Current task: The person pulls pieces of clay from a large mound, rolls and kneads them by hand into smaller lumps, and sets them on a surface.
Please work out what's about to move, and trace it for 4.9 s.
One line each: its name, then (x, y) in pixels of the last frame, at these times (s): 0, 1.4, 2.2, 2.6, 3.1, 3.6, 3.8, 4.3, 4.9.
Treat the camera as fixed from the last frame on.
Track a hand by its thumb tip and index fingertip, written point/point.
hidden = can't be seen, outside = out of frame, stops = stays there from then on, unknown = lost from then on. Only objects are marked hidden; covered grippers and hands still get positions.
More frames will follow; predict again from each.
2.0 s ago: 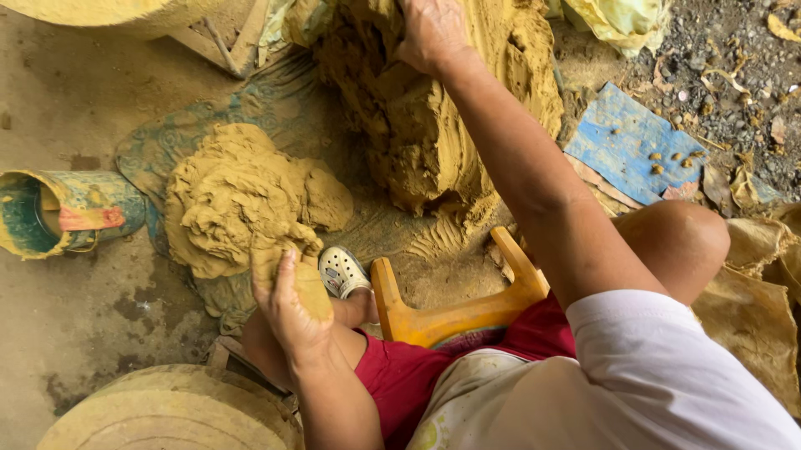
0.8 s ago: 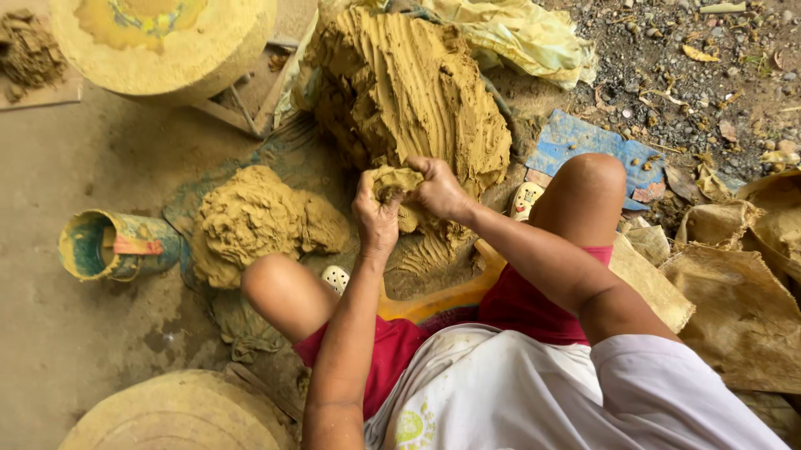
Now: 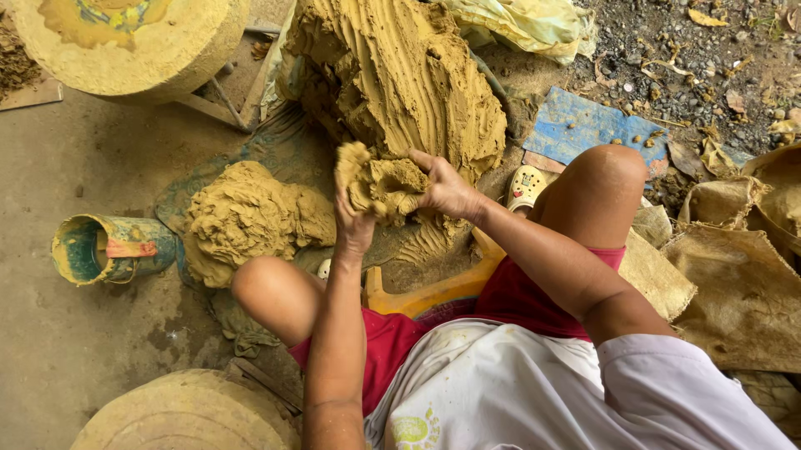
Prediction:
left hand: (374, 207)/(347, 154) (378, 169)/(378, 165) (352, 193)/(355, 160) (389, 185)/(378, 173) (388, 186)/(383, 186) stops
right hand: (417, 201)/(401, 151) (412, 157)/(414, 104) (416, 166)/(405, 156) (410, 194)/(393, 171) (410, 204)/(388, 177) (398, 196)/(385, 182) (403, 202)/(387, 181) (408, 211)/(390, 180) (400, 202)/(385, 183)

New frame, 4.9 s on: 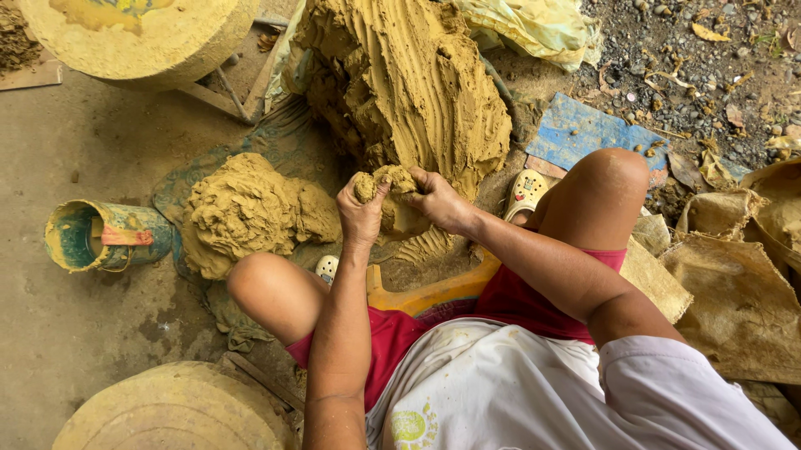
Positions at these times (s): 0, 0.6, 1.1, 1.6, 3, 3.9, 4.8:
left hand: (389, 180)/(384, 181) (379, 180)/(376, 184) (343, 180)/(355, 185) (348, 198)/(347, 147) (403, 196)/(393, 177) (338, 181)/(351, 171) (361, 176)/(365, 184)
right hand: (405, 200)/(390, 181) (404, 201)/(395, 160) (394, 202)/(390, 162) (419, 179)/(411, 161) (406, 195)/(412, 185) (397, 207)/(393, 171) (413, 193)/(417, 129)

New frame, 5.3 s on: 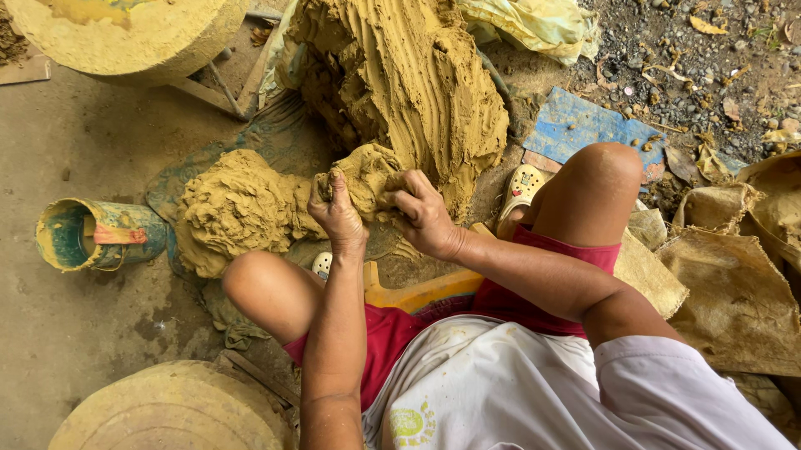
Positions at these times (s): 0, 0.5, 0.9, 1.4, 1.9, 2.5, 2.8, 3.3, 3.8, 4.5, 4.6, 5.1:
hand-sized lump of ochre clay: (368, 179) (356, 175) (365, 179) (370, 180) (377, 183) (386, 183) (386, 183) (374, 174) (333, 188) (370, 183) (378, 179) (402, 186)
left hand: (337, 173)/(344, 190) (325, 178)/(335, 189) (338, 179)/(346, 197) (362, 179)/(353, 182) (379, 183)/(363, 182) (387, 209)/(373, 186) (381, 201)/(374, 186) (363, 187)/(367, 171) (257, 202)/(263, 184) (302, 180)/(339, 156) (316, 180)/(351, 155) (389, 192)/(394, 181)
right hand: (387, 216)/(386, 202) (382, 220)/(379, 192) (387, 221)/(386, 202) (394, 228)/(377, 196) (401, 226)/(380, 206) (406, 223)/(389, 204) (409, 222)/(393, 208) (414, 218)/(405, 207) (408, 236)/(398, 220) (394, 214)/(397, 139) (395, 192)/(397, 141) (420, 197)/(405, 150)

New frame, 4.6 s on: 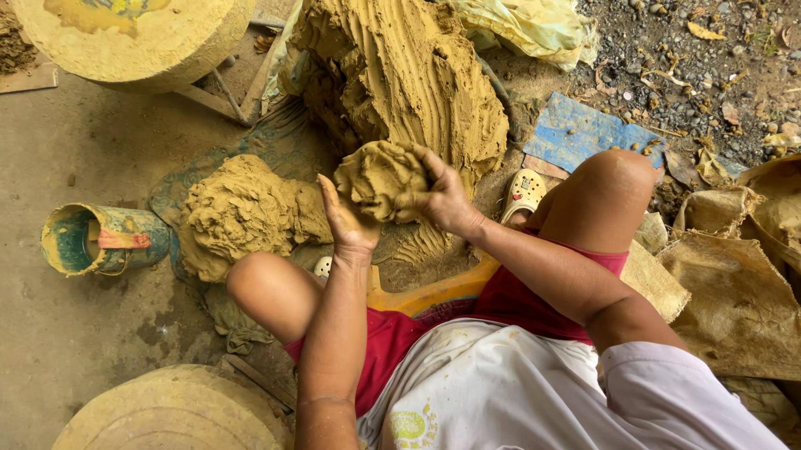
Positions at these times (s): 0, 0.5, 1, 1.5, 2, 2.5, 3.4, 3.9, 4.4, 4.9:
hand-sized lump of ochre clay: (380, 181) (404, 188) (380, 187) (405, 186) (402, 190) (391, 184) (397, 198) (405, 165) (396, 189) (385, 188)
left hand: (319, 182)/(353, 157) (391, 194)/(395, 183) (340, 180)/(357, 164) (356, 200)/(359, 151) (391, 178)/(388, 184) (370, 180)/(374, 192) (384, 177)/(386, 188) (378, 198)/(354, 151) (390, 178)/(387, 182) (343, 175)/(359, 187)
right hand: (397, 194)/(399, 144) (422, 199)/(407, 152) (391, 230)/(396, 147) (431, 185)/(417, 170) (419, 206)/(416, 131) (406, 207)/(405, 154) (420, 210)/(412, 142) (426, 183)/(414, 133) (410, 205)/(411, 176) (401, 210)/(396, 149)

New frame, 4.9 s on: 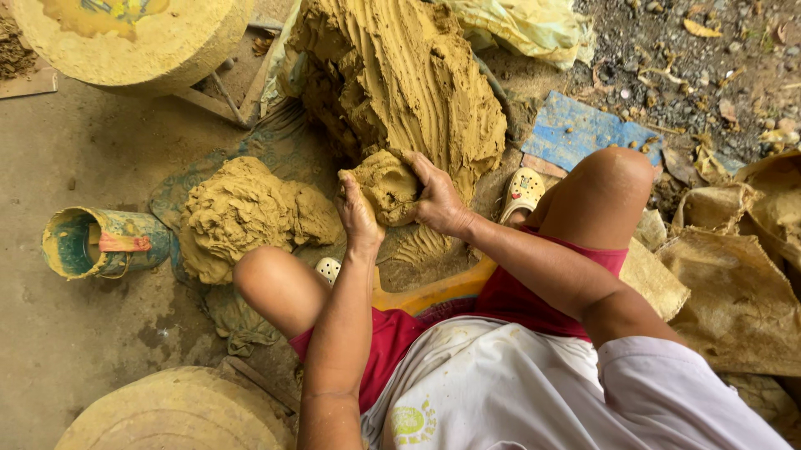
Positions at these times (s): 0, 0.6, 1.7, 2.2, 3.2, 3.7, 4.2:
hand-sized lump of ochre clay: (384, 188) (399, 185) (382, 192) (362, 191) (380, 195) (370, 185) (378, 190)
left hand: (343, 175)/(359, 187) (398, 196)/(392, 169) (370, 176)/(373, 182) (329, 182)/(336, 169) (350, 181)/(360, 166) (336, 177)/(344, 166) (358, 181)/(358, 184)
right hand: (401, 209)/(395, 148) (420, 181)/(407, 159) (395, 206)/(389, 186) (458, 189)/(449, 187) (403, 189)/(399, 167) (426, 187)/(416, 143) (405, 206)/(398, 181)

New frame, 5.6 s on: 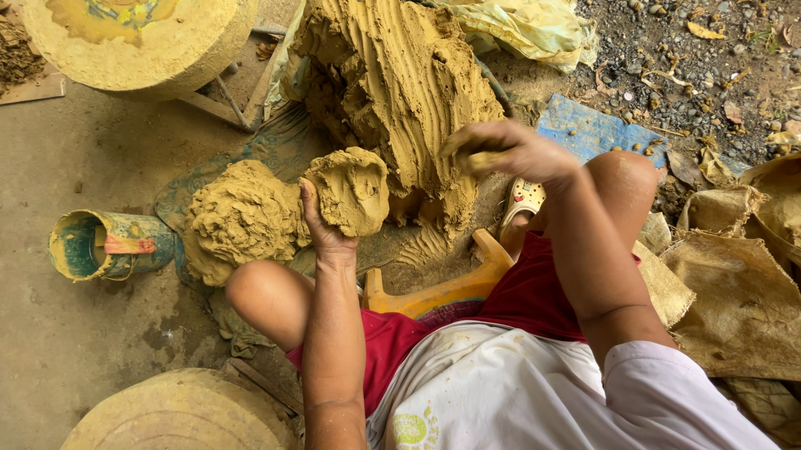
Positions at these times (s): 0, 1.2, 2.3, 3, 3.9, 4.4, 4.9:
hand-sized lump of ochre clay: (348, 191) (401, 172) (400, 191) (405, 182) (415, 234) hidden hidden
left hand: (305, 185)/(330, 163) (379, 201)/(337, 148) (398, 208)/(395, 174) (364, 203)/(346, 160) (406, 226)/(338, 162) (165, 238)/(155, 226) (187, 241)/(178, 230)
right hand: (465, 157)/(447, 142) (423, 159)/(425, 145) (414, 184)/(405, 152) (415, 169)/(413, 147) (431, 227)/(408, 204) unknown

